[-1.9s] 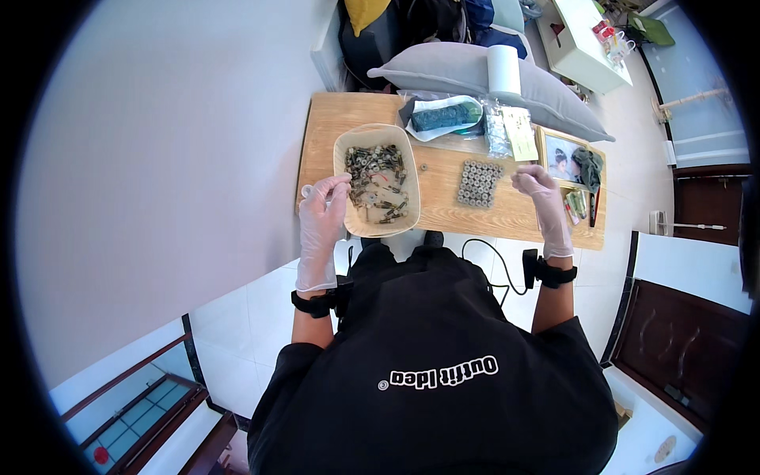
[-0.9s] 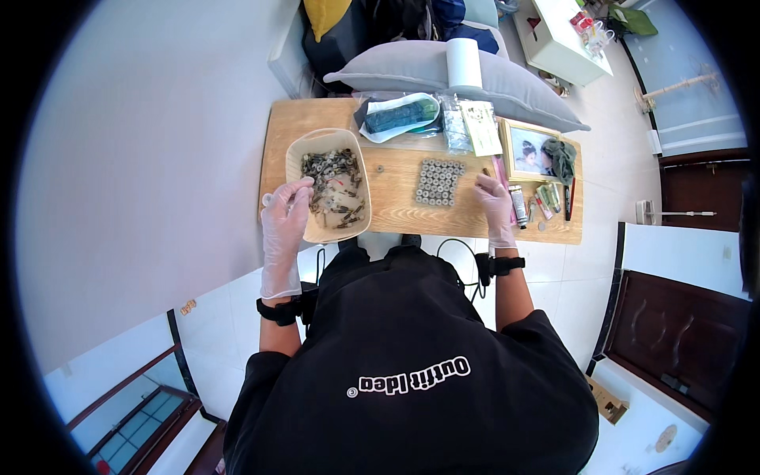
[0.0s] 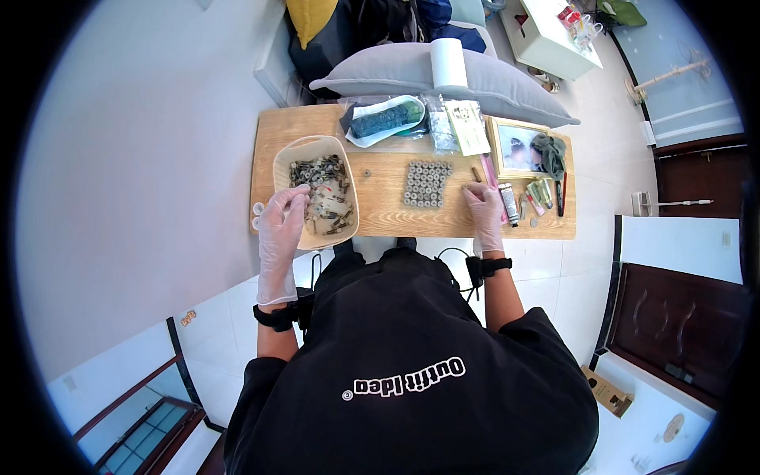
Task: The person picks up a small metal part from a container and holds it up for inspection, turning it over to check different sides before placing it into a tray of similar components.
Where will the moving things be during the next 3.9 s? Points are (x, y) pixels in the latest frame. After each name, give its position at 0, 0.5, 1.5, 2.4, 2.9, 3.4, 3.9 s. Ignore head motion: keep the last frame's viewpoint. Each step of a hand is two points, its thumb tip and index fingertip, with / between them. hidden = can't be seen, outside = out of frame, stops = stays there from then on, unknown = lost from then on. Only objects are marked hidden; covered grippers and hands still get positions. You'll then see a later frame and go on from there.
small silver metal nut: (464, 188) (451, 180) hidden hidden hidden hidden hidden
small silver metal nut: hidden hidden hidden (343, 181) (384, 183) (431, 178) (454, 202)
left hand: (301, 200)/(304, 190) (289, 204)/(292, 195) (261, 216)/(264, 208) (323, 194)/(325, 179) (376, 192)/(380, 179) (388, 194)/(388, 164) (346, 197)/(343, 170)
right hand: (465, 190)/(469, 185) (454, 183)/(458, 179) (335, 179)/(338, 176) (347, 187)/(346, 182) (390, 185)/(386, 183) (427, 182)/(427, 176) (452, 206)/(459, 199)

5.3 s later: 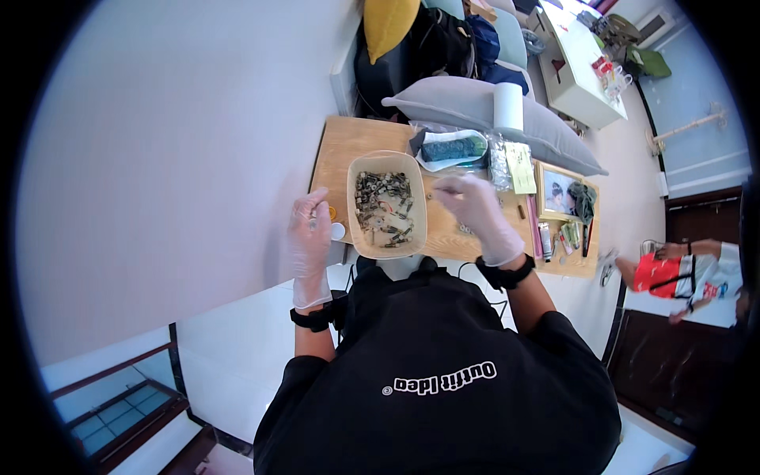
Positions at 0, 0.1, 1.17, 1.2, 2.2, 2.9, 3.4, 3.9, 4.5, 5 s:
small silver metal nut: hidden hidden hidden hidden (428, 206) (439, 219) (442, 228) (433, 236) stops
small silver metal nut: hidden hidden hidden hidden (422, 207) (433, 219) (435, 229) (426, 237) (429, 247) (427, 240)
left hand: (325, 206)/(325, 196) (325, 213)/(327, 203) (315, 222)/(316, 212) (315, 222)/(316, 213) (418, 217)/(416, 199) (429, 228)/(427, 210) (431, 240)/(432, 221) (428, 248)/(426, 229) (429, 252)/(429, 238) (426, 248)/(427, 232)
right hand: (441, 194)/(442, 187) (409, 197)/(410, 191) (394, 192)/(393, 189) (392, 195)/(391, 191) (430, 216)/(430, 197) (441, 228)/(444, 209) (443, 239)/(444, 215) (436, 244)/(438, 229) (434, 247)/(431, 236) (439, 244)/(435, 241)

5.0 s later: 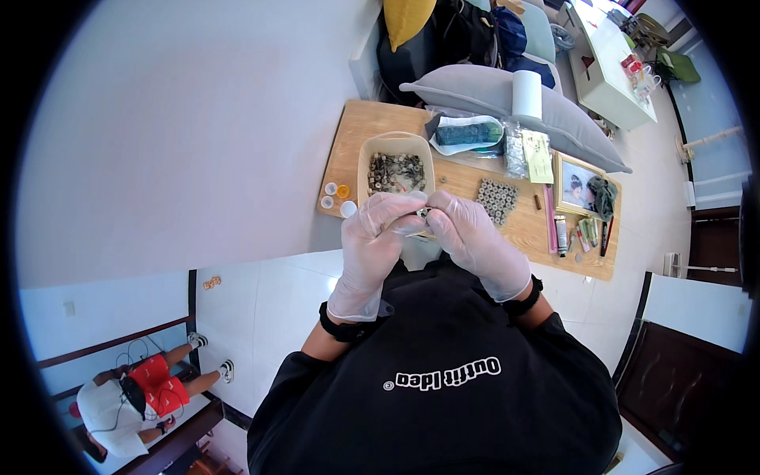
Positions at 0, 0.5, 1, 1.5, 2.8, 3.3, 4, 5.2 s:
small silver metal nut: (425, 213) (433, 207) (441, 202) (444, 192) (528, 213) (513, 223) (507, 214) hidden
small silver metal nut: (420, 213) (426, 208) (435, 201) (437, 192) (416, 186) (430, 190) (443, 202) (543, 226)
left hand: (420, 221)/(419, 204) (420, 215)/(424, 196) (431, 215)/(431, 193) (434, 204)/(431, 179) (412, 197)/(412, 176) (427, 201)/(429, 182) (441, 213)/(443, 194) (539, 230)/(550, 218)
right hand: (431, 216)/(430, 215) (422, 220)/(434, 203) (449, 192)/(442, 214) (442, 201)/(448, 180) (528, 215)/(530, 210) (513, 225)/(518, 221) (506, 219)/(512, 215) (544, 228)/(544, 218)

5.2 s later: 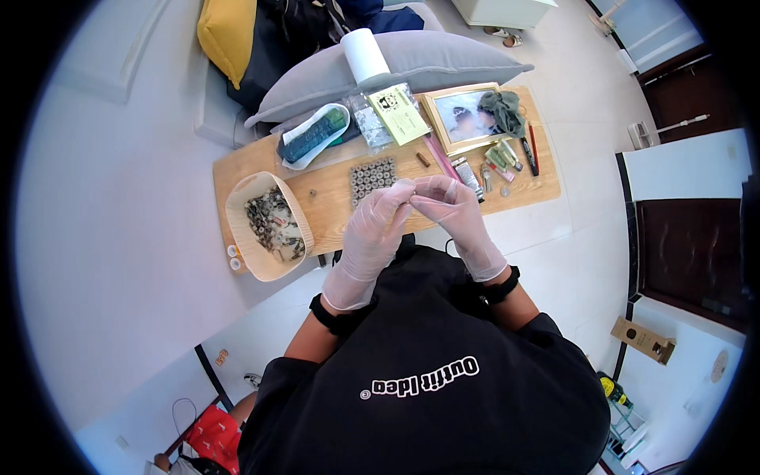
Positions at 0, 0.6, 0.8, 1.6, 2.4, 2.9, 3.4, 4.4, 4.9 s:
left hand: (404, 206)/(406, 189) (304, 238)/(298, 226) (280, 254)/(269, 243) (273, 263)/(272, 251) (342, 193)/(345, 177) (339, 190)/(349, 171) (343, 191)/(350, 173) (359, 212)/(346, 181) (327, 174)/(346, 159)
right hand: (414, 199)/(412, 186) (417, 202)/(415, 187) (416, 200)/(417, 192) (410, 190)/(413, 185) (434, 170)/(426, 163) (430, 172)/(422, 165) (414, 188)/(418, 166) (377, 211)/(382, 162) (399, 187)/(406, 157)

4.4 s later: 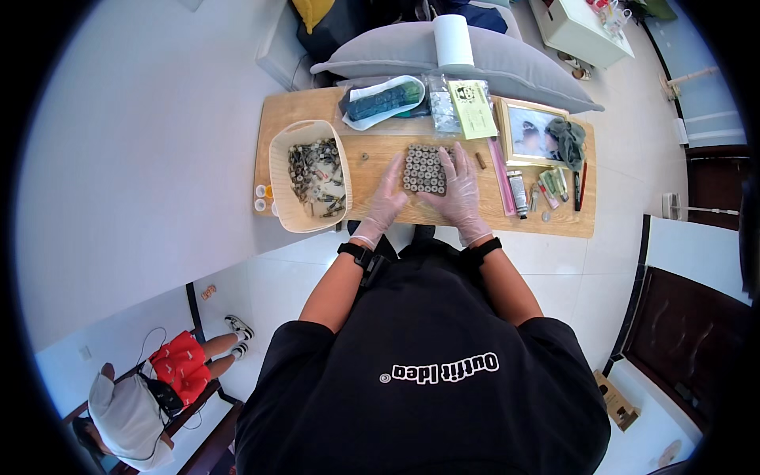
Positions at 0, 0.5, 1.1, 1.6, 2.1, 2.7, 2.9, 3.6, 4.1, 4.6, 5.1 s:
left hand: (404, 190)/(400, 155) (386, 143)/(406, 134) (387, 143)/(407, 132) unknown
right hand: (422, 194)/(443, 148) (452, 178)/(468, 151) (438, 190)/(456, 151) (435, 195)/(447, 154) (435, 197)/(438, 177) (437, 193)/(443, 163) (435, 194)/(443, 161) (431, 198)/(436, 168) (425, 181)/(446, 142) (423, 180)/(441, 142) (456, 159)/(462, 140)

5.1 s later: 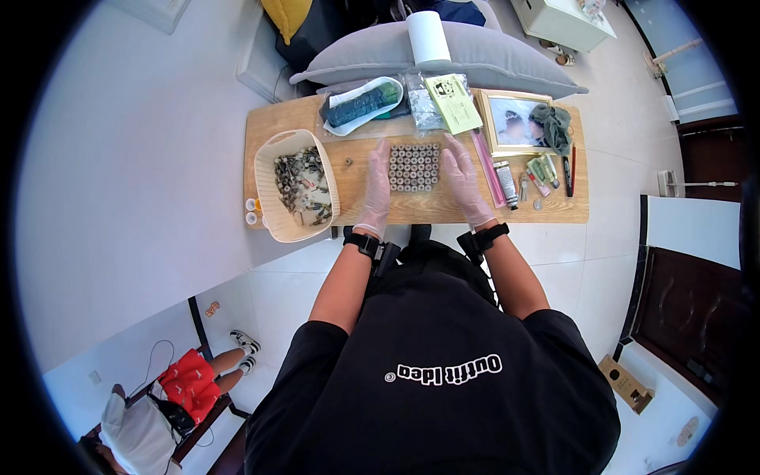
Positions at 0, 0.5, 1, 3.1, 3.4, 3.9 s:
right hand: (440, 155)/(445, 137) (449, 157)/(445, 140) (447, 153)/(443, 136) (322, 179)/(325, 174) (294, 179)/(297, 171) (294, 167)/(294, 156)

